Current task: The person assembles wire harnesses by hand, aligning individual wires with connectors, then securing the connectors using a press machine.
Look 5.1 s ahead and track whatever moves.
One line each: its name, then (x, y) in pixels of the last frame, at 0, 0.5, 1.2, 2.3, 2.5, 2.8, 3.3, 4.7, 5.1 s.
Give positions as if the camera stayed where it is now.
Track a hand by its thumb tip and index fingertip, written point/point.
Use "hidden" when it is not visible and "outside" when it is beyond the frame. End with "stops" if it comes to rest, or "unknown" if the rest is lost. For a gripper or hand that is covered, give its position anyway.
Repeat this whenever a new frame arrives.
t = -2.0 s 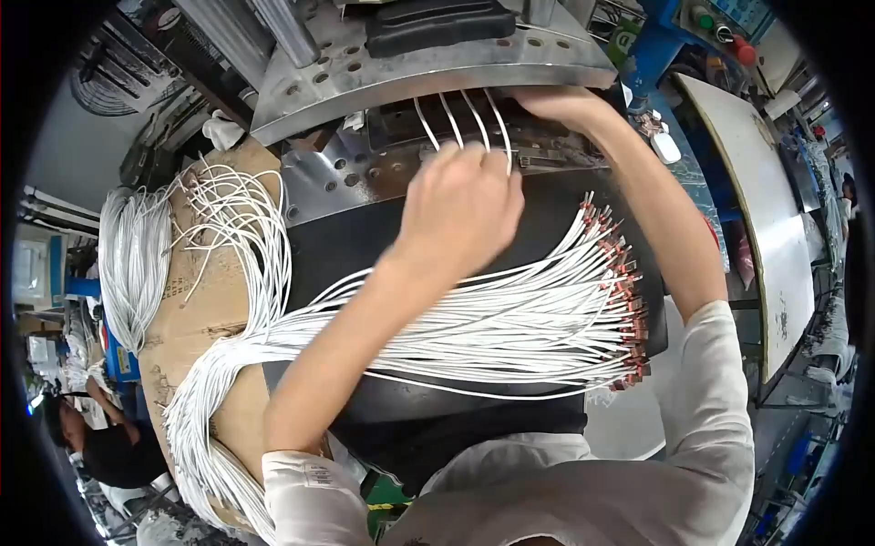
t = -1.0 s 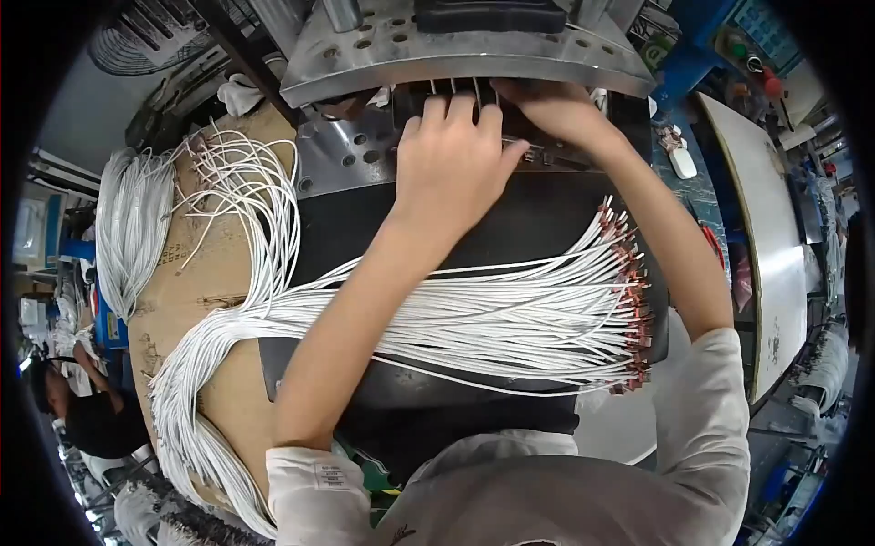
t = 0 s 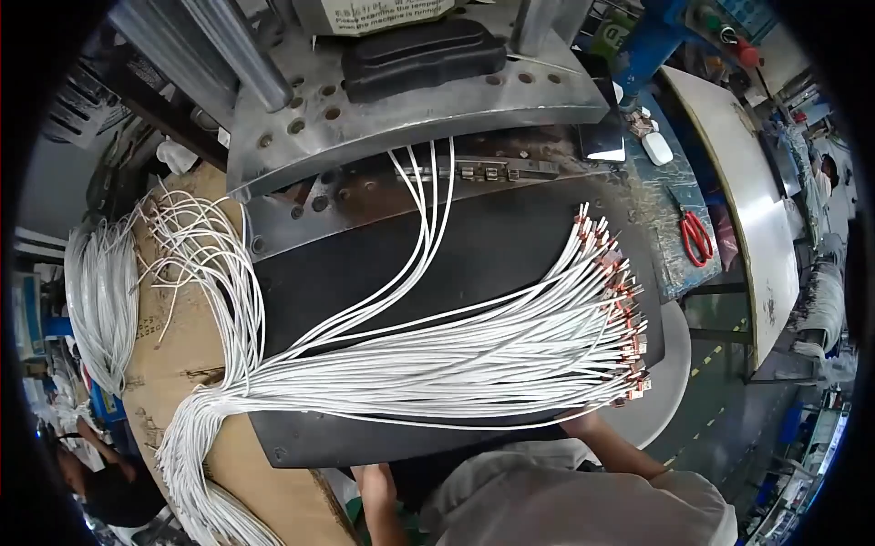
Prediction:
bunch of four white USB cables: (428, 232) (425, 237) (313, 204) stops
bunch of four white USB cables: hidden hidden (442, 339) (472, 254) (583, 327) (498, 387) (477, 391) (498, 372) (504, 369)
metal connector jig bar: (485, 171) (485, 171) (485, 171) (485, 171) (485, 171) (459, 172) (445, 194) (467, 211) (480, 227)
left hand: (364, 441)/(359, 420) (468, 343)/(481, 305) (383, 321)/(375, 303) (342, 273)/(356, 285) (525, 311)/(530, 314) (541, 250)/(544, 249) (487, 281)/(480, 272) (495, 279)/(491, 268) (494, 279)/(487, 272)
right hand: (578, 379)/(549, 365) (533, 499)/(489, 471) (484, 300)/(474, 269) (577, 248)/(581, 257) (651, 198)/(624, 205) (506, 180)/(495, 172) (494, 214)/(498, 214) (502, 215)/(490, 226) (502, 256)/(490, 234)

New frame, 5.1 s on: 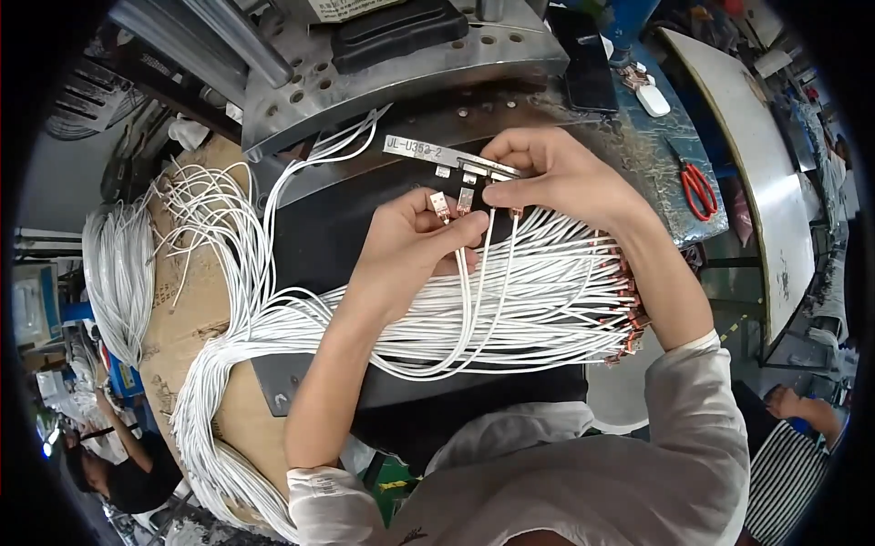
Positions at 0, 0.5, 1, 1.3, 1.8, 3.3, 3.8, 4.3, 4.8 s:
bunch of four white USB cables: (479, 293) (484, 294) (552, 294) (526, 255) (541, 266) (541, 266) (541, 266) (547, 250) (534, 264)
metal connector jig bar: (451, 158) (451, 183) (554, 177) (511, 172) (593, 189) (593, 189) (466, 166) (448, 165) (421, 174)
left hand: (480, 219)/(475, 214) (483, 221)/(482, 228) (437, 199)/(450, 226) (393, 171)/(387, 185) (391, 95)/(387, 71) (335, 205)/(321, 182) (381, 227)/(376, 208) (497, 267)/(491, 229) (501, 257)/(487, 209)
right hand: (487, 197)/(477, 177) (490, 207)/(481, 180) (471, 208)/(462, 185) (465, 191)/(461, 168) (397, 22)/outside (620, 282)/(594, 246) (502, 168)/(508, 156) (471, 177)/(465, 160) (450, 172)/(449, 155)

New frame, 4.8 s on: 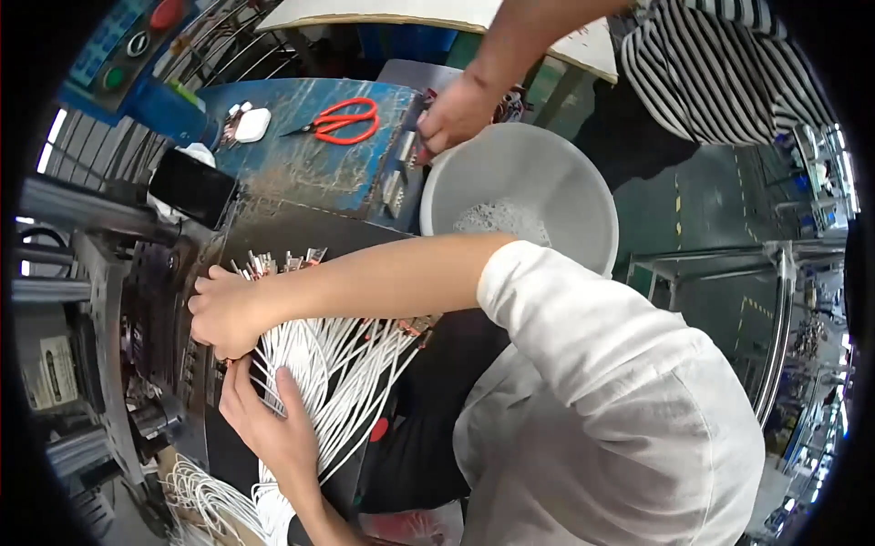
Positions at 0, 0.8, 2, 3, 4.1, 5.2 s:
bunch of four white USB cables: (271, 375) (272, 382) (266, 366) (167, 357) (211, 375) (197, 353)
metal connector jig bar: (215, 366) (205, 332) hidden hidden hidden hidden
left hand: (285, 366)/(248, 350) (279, 361)/(247, 345) (284, 366)/(250, 351) (196, 325)/(200, 338) (157, 321)/(134, 327) (361, 499)/(358, 477)
right hand: (228, 339)/(221, 326) (224, 310)/(211, 295) (236, 310)/(227, 299) (149, 251)/(138, 247) (152, 256)/(138, 239) (432, 330)/(408, 344)

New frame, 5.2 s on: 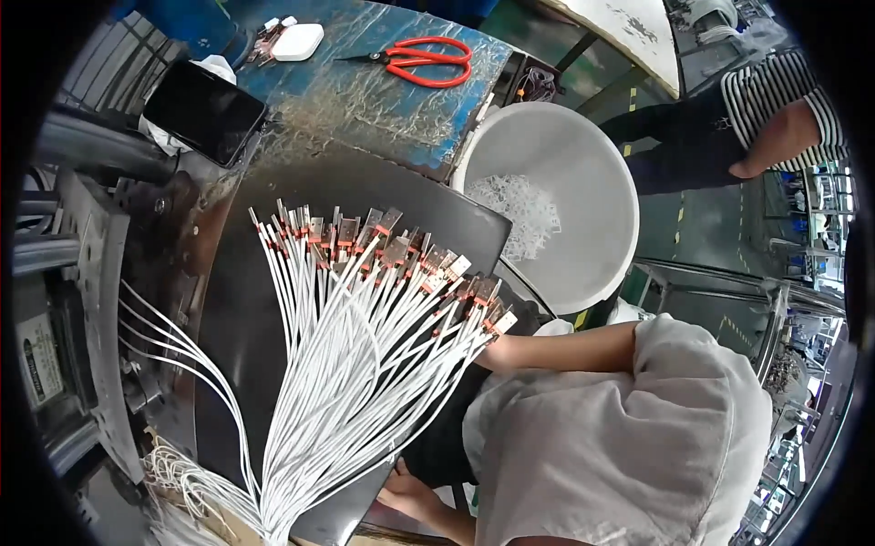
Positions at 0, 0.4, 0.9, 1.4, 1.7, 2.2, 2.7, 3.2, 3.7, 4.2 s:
bunch of four white USB cables: hidden hidden hidden hidden hidden (221, 442) (226, 441) (247, 307) (304, 436) (321, 423)
metal connector jig bar: (159, 390) (159, 390) (159, 390) (159, 390) (159, 390) (159, 390) (159, 390) (159, 390) (181, 339) (174, 359)
left hand: (364, 489)/(358, 463) (389, 523)/(390, 507) (185, 422)/(176, 404) (221, 462)/(216, 453) (218, 469)/(208, 464) (208, 459)/(202, 455) (223, 457)/(225, 458) (257, 332)/(284, 328) (236, 388)/(237, 355) (268, 369)/(263, 362)
right hand: (455, 316)/(424, 327) (467, 473)/(454, 468) (250, 385)/(240, 371) (227, 383)/(217, 374) (212, 383)/(202, 373) (231, 434)/(211, 413) (279, 459)/(260, 426) (158, 207)/(203, 197) (211, 314)/(191, 282) (207, 325)/(228, 323)

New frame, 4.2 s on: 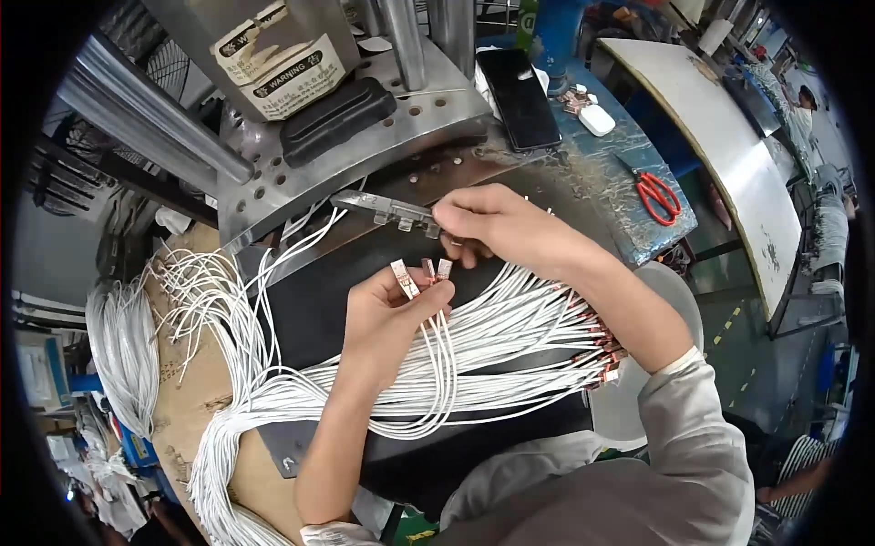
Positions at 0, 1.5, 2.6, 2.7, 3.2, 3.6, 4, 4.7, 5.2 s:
bunch of four white USB cables: (291, 248) (291, 248) (291, 248) (291, 248) (291, 248) (291, 248) (288, 247) (344, 295) hidden
bunch of four white USB cables: (440, 358) (446, 312) (468, 348) (468, 341) (460, 352) (467, 350) (468, 325) stops
metal connector jig bar: hidden hidden hidden hidden hidden hidden hidden (401, 184) (370, 211)
metal connector jig bar: (394, 210) (420, 221) (432, 201) (437, 171) (403, 271) (401, 281) (397, 274) stops
translucent plastic sprue: hidden hidden hidden hidden hidden hidden hidden (413, 173) (443, 234)
left hand: (445, 288)/(442, 281) (439, 262)/(449, 268) (482, 267)/(488, 286) (488, 272)/(493, 291) (476, 271)/(476, 299) (456, 270)/(458, 288) (394, 175)/(383, 166) (371, 300)/(361, 311) (370, 353)/(351, 329)
right hand: (440, 220)/(443, 234) (449, 246)/(442, 232) (499, 203)/(497, 186) (505, 186)/(506, 169) (492, 257)/(484, 232) (484, 260)/(472, 232) (438, 122)/(431, 103) (462, 150)/(460, 135) (476, 228)/(477, 217)

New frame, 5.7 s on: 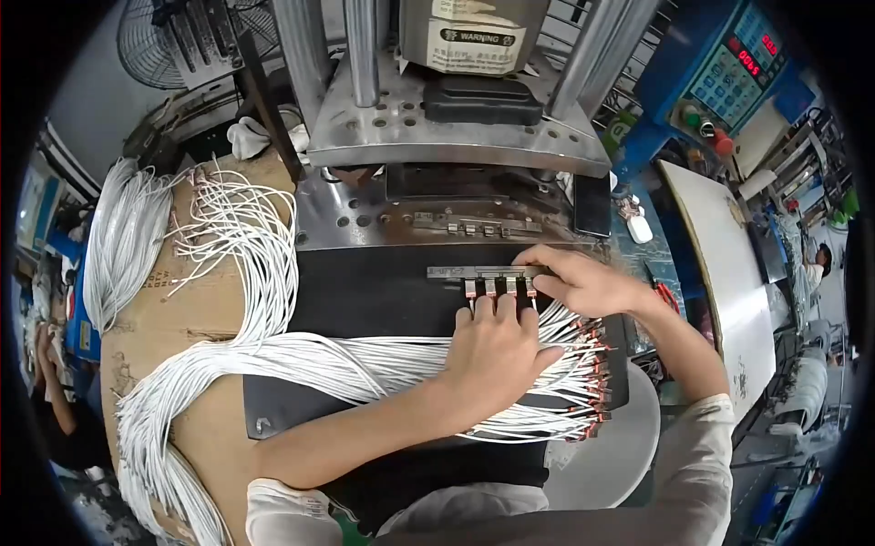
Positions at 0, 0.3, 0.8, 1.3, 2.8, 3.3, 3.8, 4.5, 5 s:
bunch of four white USB cables: (499, 334) (480, 219) (458, 248) (454, 258) (447, 266) (447, 266) (424, 274) (361, 233) (361, 233)
bunch of four white USB cables: hidden hidden hidden hidden hidden hidden hidden (471, 318) (489, 305)
left hand: (554, 355)/(521, 331) (509, 242)/(491, 240) (479, 205)/(469, 195) (470, 172)/(451, 157) (367, 465)/(375, 452) (354, 444)/(349, 429) (431, 362)/(445, 343) (424, 323)/(419, 308) (413, 294)/(406, 293)
right hand: (538, 281)/(527, 262) (519, 168)/(515, 156) (527, 154)/(523, 143) (488, 168)/(488, 182) (519, 453)/(516, 443) (544, 438)/(529, 419) (487, 496)/(451, 455) (571, 361)/(566, 300) (566, 320)/(557, 300)

